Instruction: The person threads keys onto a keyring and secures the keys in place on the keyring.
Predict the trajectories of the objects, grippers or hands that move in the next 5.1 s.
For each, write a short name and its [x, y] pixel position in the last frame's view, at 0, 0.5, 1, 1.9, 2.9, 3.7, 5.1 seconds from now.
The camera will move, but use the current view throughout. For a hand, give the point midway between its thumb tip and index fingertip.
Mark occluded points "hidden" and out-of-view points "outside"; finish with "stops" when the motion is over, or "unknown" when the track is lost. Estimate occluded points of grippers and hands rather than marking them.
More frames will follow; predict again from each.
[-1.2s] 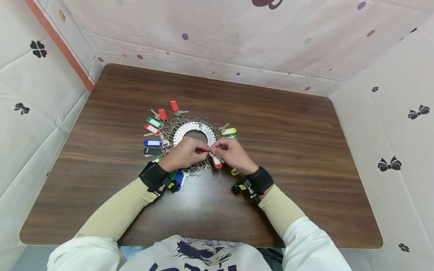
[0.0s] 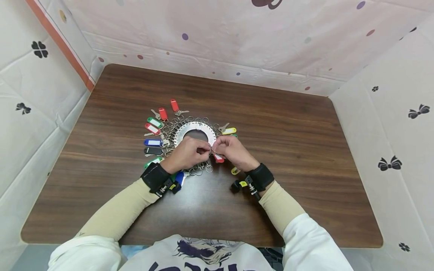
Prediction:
left hand: [210, 154] [211, 150] [210, 148] [211, 148] [211, 145] [213, 148] [215, 150]

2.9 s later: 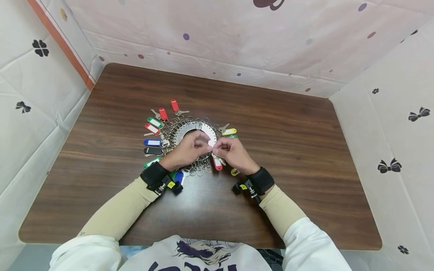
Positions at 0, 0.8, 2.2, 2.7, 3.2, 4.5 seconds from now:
left hand: [211, 145] [213, 149] [215, 151] [214, 153] stops

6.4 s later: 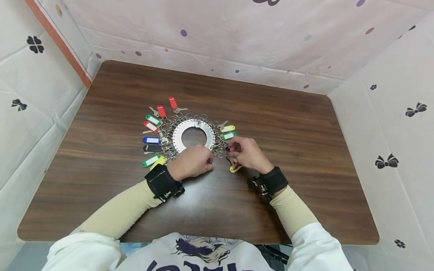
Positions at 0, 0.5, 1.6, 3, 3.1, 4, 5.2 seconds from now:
key with yellow tag: [235, 168] [235, 168] [224, 164] [216, 160] stops
left hand: [210, 167] [206, 171] [205, 152] [213, 156] [214, 156] [214, 152] [213, 150]
right hand: [231, 151] [245, 158] [221, 156] [214, 150] stops

